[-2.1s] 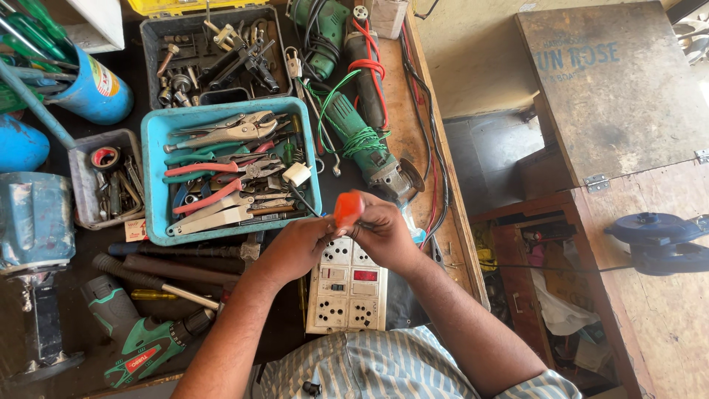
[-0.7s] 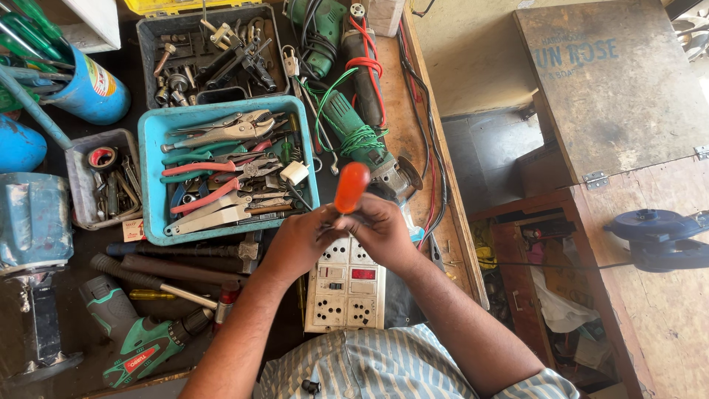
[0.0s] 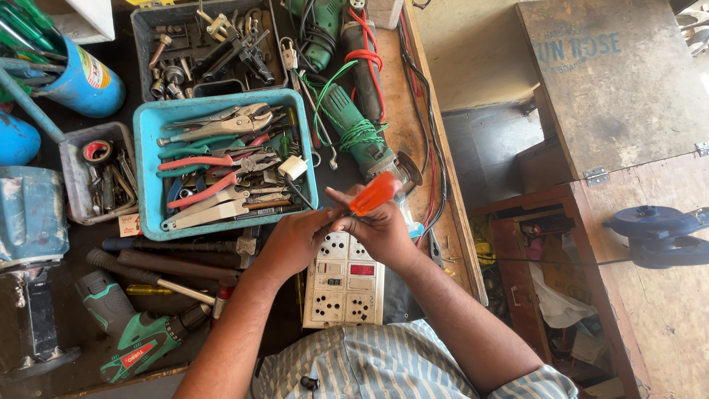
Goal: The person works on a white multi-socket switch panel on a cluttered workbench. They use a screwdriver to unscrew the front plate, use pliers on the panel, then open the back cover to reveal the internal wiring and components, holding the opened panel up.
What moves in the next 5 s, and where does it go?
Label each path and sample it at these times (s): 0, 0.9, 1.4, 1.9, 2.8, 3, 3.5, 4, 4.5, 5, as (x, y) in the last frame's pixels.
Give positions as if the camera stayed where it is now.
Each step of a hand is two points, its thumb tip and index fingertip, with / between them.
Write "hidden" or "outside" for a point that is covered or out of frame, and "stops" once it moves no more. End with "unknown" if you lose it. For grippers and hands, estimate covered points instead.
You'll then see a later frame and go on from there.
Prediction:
orange-handled screwdriver: (366, 202) (337, 212) (338, 201) (339, 212) (344, 206) (344, 195) (431, 151) (502, 196) (492, 231) (495, 229)
left hand: (332, 230)/(340, 215) (332, 231)/(340, 216) (338, 229)/(345, 208) (336, 235)/(338, 212) (337, 230)/(336, 211) (328, 229)/(334, 210) (327, 227)/(328, 230) (328, 233)/(328, 227) (327, 235)/(323, 233) (323, 236)/(323, 233)
right hand: (333, 229)/(329, 194) (333, 226)/(333, 210) (336, 220)/(332, 208) (331, 230)/(334, 217) (334, 226)/(332, 213) (339, 216)/(333, 207) (414, 184)/(405, 168) (497, 226)/(492, 214) (492, 258)/(487, 249) (495, 257)/(489, 247)

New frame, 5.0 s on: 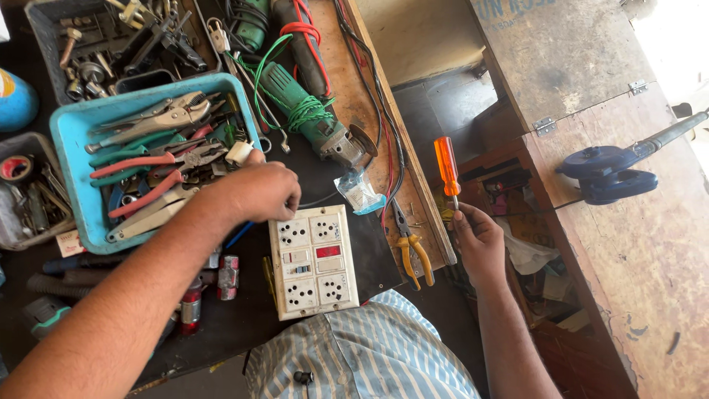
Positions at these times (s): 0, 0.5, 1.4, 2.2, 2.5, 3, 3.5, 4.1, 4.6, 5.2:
orange-handled screwdriver: (452, 186) (430, 177) (392, 172) stops
white multi-socket switch panel box: (314, 262) (314, 262) (315, 257) (362, 235) (367, 238) (369, 241) (366, 240) (363, 242) (330, 262) (308, 279)
left hand: (284, 220)/(284, 217) (285, 224)/(283, 217) (303, 278)/(275, 268) (382, 311)/(385, 246) (375, 301)/(386, 247) (356, 209)/(353, 186) (355, 195)/(349, 190) (327, 189)/(315, 171) (315, 279)/(303, 238) (304, 306)/(272, 264)
right hand: (456, 214)/(450, 206) (439, 202)/(432, 196) (346, 279)/(359, 235) (401, 214)/(351, 223) (414, 219)/(357, 221) (405, 218)/(365, 219) (399, 219)/(358, 226) (399, 219)/(356, 225) (357, 258)/(345, 232) (331, 321)/(339, 250)

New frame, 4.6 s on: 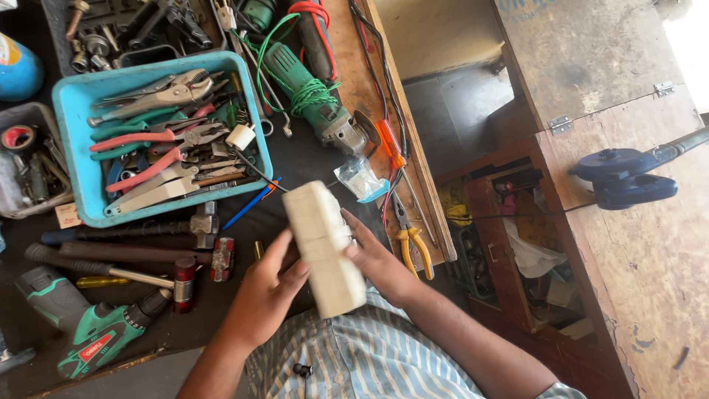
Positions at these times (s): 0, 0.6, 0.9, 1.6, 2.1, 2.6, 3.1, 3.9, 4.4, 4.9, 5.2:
white multi-socket switch panel box: (326, 249) (302, 265) (293, 284) (285, 280) (302, 260) (304, 251) (304, 251) (299, 255) (302, 255) stops
small clear plastic packet with blue edge: (361, 180) (361, 180) (361, 180) (361, 180) (361, 180) (387, 145) (359, 98) stops
left hand: (307, 264)/(300, 223) (297, 292)/(269, 248) (291, 313)/(257, 269) (282, 305)/(254, 276) (294, 275)/(269, 234) (287, 262)/(266, 239) (275, 270)/(253, 243) (271, 282)/(253, 239) (308, 325)/(312, 228) (272, 296)/(254, 252) (304, 284)/(256, 238)
right hand: (353, 246)/(344, 220) (323, 308)/(335, 237) (345, 296)/(346, 250) (332, 236)/(330, 228) (404, 217)/(413, 207) (385, 179)/(399, 150) (377, 173)/(377, 152) (338, 287)/(346, 246) (390, 278)/(392, 255) (356, 280)/(359, 246) (359, 273)/(358, 235)

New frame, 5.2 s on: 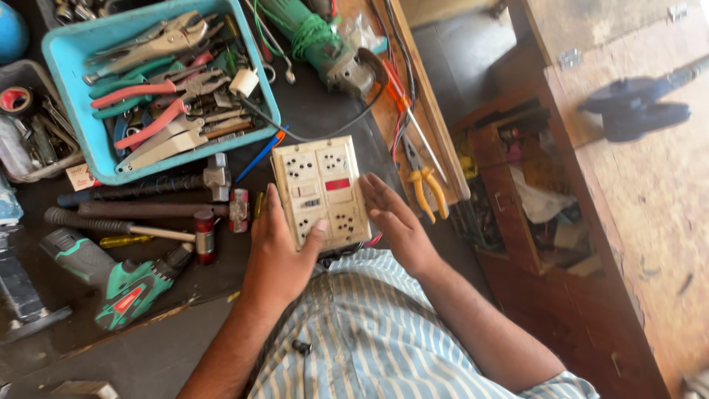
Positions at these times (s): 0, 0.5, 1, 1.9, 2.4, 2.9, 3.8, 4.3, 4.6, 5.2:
white multi-socket switch panel box: (321, 195) (326, 190) (323, 200) (313, 211) (314, 205) (312, 203) (289, 195) (295, 207) (293, 210) (299, 207)
left hand: (324, 224)/(272, 184) (372, 191)/(318, 129) (319, 209)/(242, 151) (230, 234)/(252, 193) (247, 257)/(237, 228) (267, 261)/(261, 244) (152, 229)/(147, 207) (192, 243)/(188, 228) (192, 244)/(190, 229) (212, 254)/(196, 237)
right hand: (377, 212)/(372, 177) (399, 193)/(387, 170) (377, 180)/(365, 158) (382, 201)/(379, 162) (376, 214)/(386, 166) (378, 214)/(380, 177) (388, 208)/(390, 158) (390, 200)/(392, 153) (385, 204)/(383, 164) (384, 200)/(386, 171)

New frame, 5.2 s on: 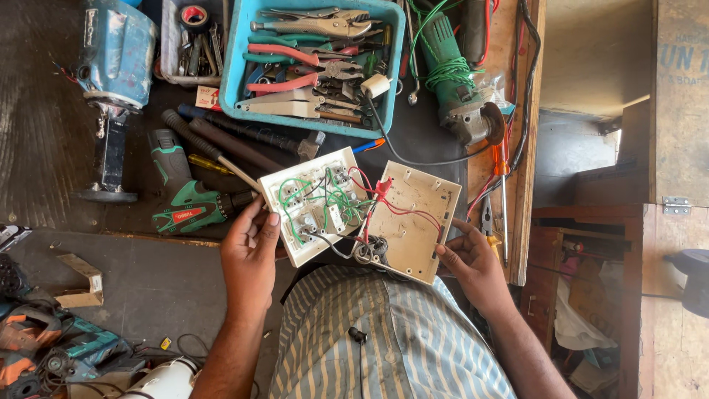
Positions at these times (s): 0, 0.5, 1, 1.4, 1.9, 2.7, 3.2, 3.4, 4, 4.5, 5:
white multi-socket switch panel box: (363, 216) (374, 213) (369, 208) (370, 216) (383, 215) (385, 221) (387, 218) (390, 220) (383, 212) stops
left hand: (274, 218)/(267, 196) (307, 224)/(290, 192) (309, 262)/(289, 214) (316, 274)/(304, 231) (311, 255)/(312, 225) (312, 246)/(324, 243) (314, 240)/(325, 237) (314, 240)/(323, 242) (312, 237)/(317, 239) (311, 237)/(313, 231) (311, 241)/(314, 238)
right hand: (441, 249)/(453, 224) (400, 268)/(408, 261) (345, 267)/(356, 258) (346, 278)/(356, 278) (343, 270)/(349, 262) (329, 275)/(329, 265) (338, 281)/(332, 265) (367, 289)/(370, 295) (425, 282)/(480, 234) (440, 283)/(498, 218) (455, 256)/(499, 205)

